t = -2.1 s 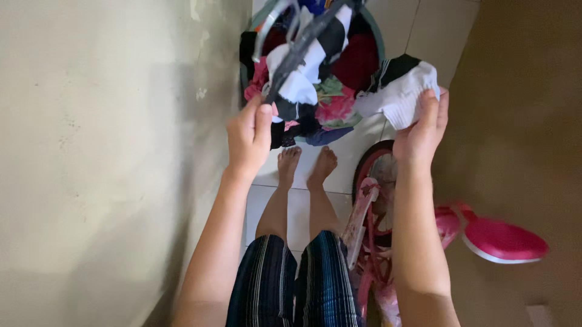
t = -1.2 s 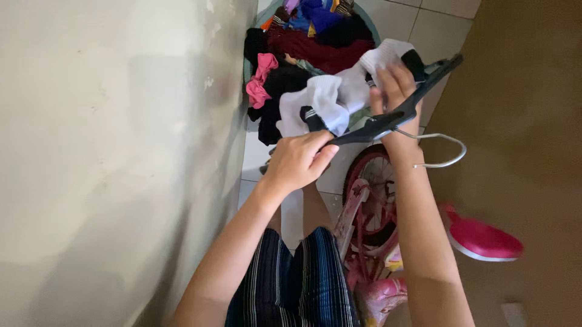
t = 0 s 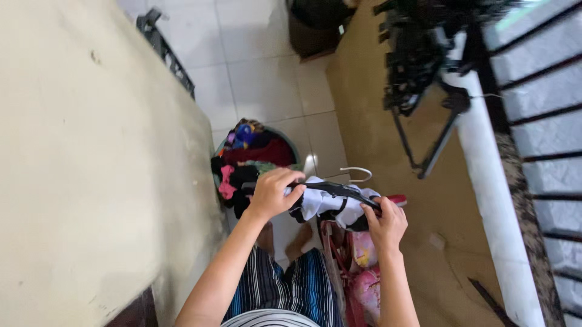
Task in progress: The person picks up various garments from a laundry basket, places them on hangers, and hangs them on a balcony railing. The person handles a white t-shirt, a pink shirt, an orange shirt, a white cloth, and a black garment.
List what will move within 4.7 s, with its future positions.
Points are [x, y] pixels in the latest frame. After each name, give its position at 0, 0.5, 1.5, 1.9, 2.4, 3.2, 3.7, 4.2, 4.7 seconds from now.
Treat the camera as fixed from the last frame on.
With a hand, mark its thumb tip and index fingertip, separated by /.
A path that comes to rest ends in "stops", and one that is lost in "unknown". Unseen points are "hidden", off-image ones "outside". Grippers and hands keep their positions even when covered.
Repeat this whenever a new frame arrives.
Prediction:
black hanger with white laundry: [335, 190] [395, 200] [484, 237] [492, 254] [496, 257] outside outside hidden hidden
black and white sock: [355, 209] [400, 245] [476, 306] [469, 311] [472, 306] outside outside outside outside
left hand: [303, 186]/[300, 178] [349, 203]/[342, 198] [421, 232]/[414, 226] [450, 281]/[432, 274] [442, 266]/[436, 255] outside outside outside outside
right hand: [363, 204]/[377, 205] [429, 241]/[440, 247] [529, 310]/[539, 317] [523, 318]/outside [528, 321]/outside outside outside outside unknown

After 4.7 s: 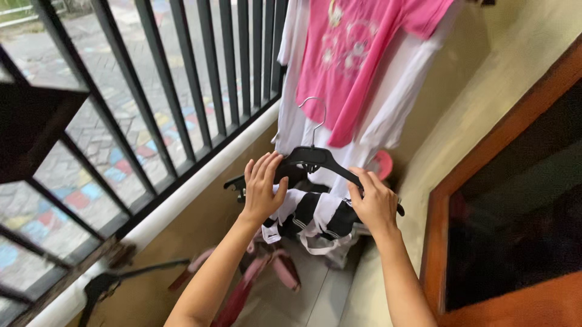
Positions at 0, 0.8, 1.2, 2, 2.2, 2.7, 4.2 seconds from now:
black hanger with white laundry: [312, 158] outside outside outside outside outside hidden
black and white sock: [336, 216] [421, 82] outside outside outside outside hidden
left hand: [285, 178]/[279, 155] [358, 41]/outside outside outside outside [276, 1]/outside outside
right hand: [350, 181]/[352, 169] [457, 20]/outside outside outside outside outside outside

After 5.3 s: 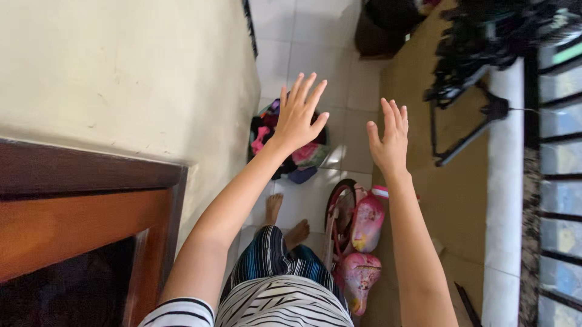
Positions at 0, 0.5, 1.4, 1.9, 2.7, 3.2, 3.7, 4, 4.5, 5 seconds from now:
black bra: hidden [282, 160] [282, 160] [278, 156] [308, 142] [300, 143] [340, 134] [387, 93] [426, 61] [432, 52]
left hand: [326, 116]/[323, 81] [278, 125]/[271, 102] [271, 162]/[264, 150] [269, 171]/[264, 160] [285, 154]/[285, 153] [277, 118]/[304, 126] [345, 116]/[343, 115] [400, 78]/[377, 86] [453, 27]/[418, 34] [457, 25]/[422, 37]
right hand: [370, 124]/[384, 101] [324, 137]/[329, 122] [295, 161]/[298, 152] [283, 159]/[285, 150] [309, 143]/[309, 137] [323, 167]/[316, 154] [363, 170]/[361, 147] [457, 121]/[467, 106] outside/[569, 15] [538, 12]/[537, 19]

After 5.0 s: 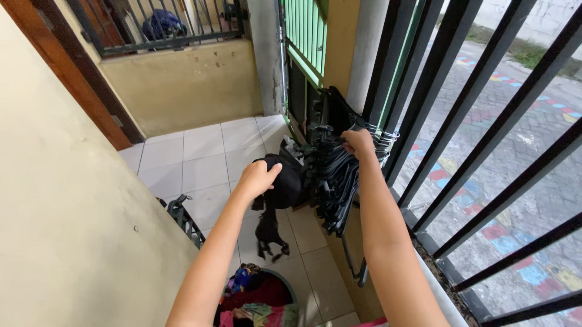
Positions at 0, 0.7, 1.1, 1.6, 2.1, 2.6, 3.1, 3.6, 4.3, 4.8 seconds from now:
black bra: [282, 184] [277, 204] [267, 201] [234, 226] [196, 282] [187, 295] [193, 299] [207, 285] [259, 250] [245, 258]
black clip hanger: [355, 118] [359, 114] [361, 116] [276, 157] [223, 203] [228, 213] [207, 215] [195, 200] [208, 234] [212, 241]
left hand: [279, 165]/[266, 180] [282, 189]/[269, 184] [268, 184]/[257, 189] [225, 212]/[213, 217] [188, 263]/[190, 258] [178, 281]/[181, 276] [182, 279]/[183, 275] [192, 267]/[194, 262] [208, 279]/[207, 267] [208, 285]/[205, 264]
right hand: [342, 134]/[345, 137] [360, 133]/[361, 128] [378, 162]/[373, 155] [336, 185]/[330, 172] [281, 190]/[271, 180] [240, 218]/[246, 211] [196, 284]/[189, 268] [223, 290]/[217, 267] [270, 238]/[254, 206] [254, 249]/[238, 229]

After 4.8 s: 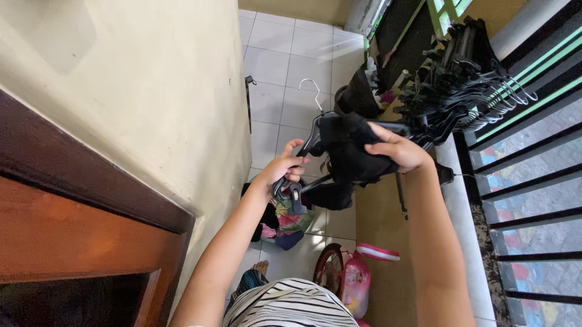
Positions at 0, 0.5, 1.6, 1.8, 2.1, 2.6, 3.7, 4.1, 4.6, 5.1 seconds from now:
black bra: [353, 154] [343, 174] [333, 174] [336, 159] [329, 177] [318, 176] [262, 172] stops
black clip hanger: [322, 127] [351, 114] [323, 95] [326, 111] [334, 123] [331, 117] [286, 128] [265, 131] [263, 144] [261, 150]
left hand: [300, 162]/[301, 144] [313, 162]/[320, 145] [303, 153]/[308, 141] [304, 162]/[305, 150] [310, 170]/[310, 159] [306, 167]/[309, 156] [273, 161]/[271, 159] [259, 161]/[256, 157] stops
right hand: [369, 150]/[355, 127] [349, 156]/[340, 146] [345, 165]/[342, 161] [353, 148]/[348, 146] [331, 163]/[330, 155] [333, 166]/[339, 166] [314, 193]/[315, 181] [310, 205]/[310, 199] [289, 215]/[289, 213] [259, 216]/[260, 208]

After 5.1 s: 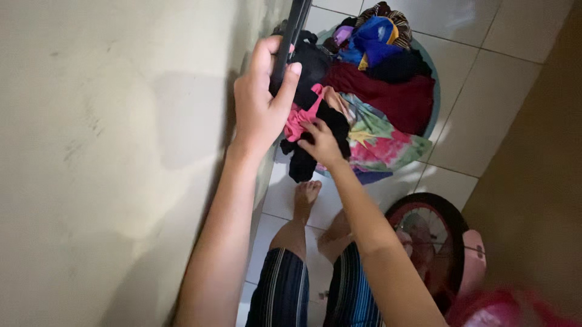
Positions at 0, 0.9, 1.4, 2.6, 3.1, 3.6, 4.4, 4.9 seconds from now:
black clip hanger: [296, 18] [288, 8] [303, 34] [298, 33] [318, 55] [450, 167] [453, 186] [433, 170]
bright pink printed shirt: [300, 120] [333, 119] [306, 104] stops
light pink underwear: [314, 168] [314, 168] [314, 168] [356, 179] [440, 188] [380, 166] [403, 180] [409, 206]
left hand: [296, 62]/[286, 46] [283, 72]/[273, 61] [300, 72]/[293, 61] [276, 131]/[271, 124] [274, 161]/[270, 146] [312, 237]/[316, 218] [333, 237]/[337, 219] [318, 241]/[321, 222]
right hand: [301, 142]/[305, 125] [360, 115]/[366, 111] [364, 140]/[365, 141] [375, 169]/[361, 162] [530, 204]/[466, 133] [345, 190]/[361, 146] [431, 181]/[456, 164] [495, 180]/[503, 180]

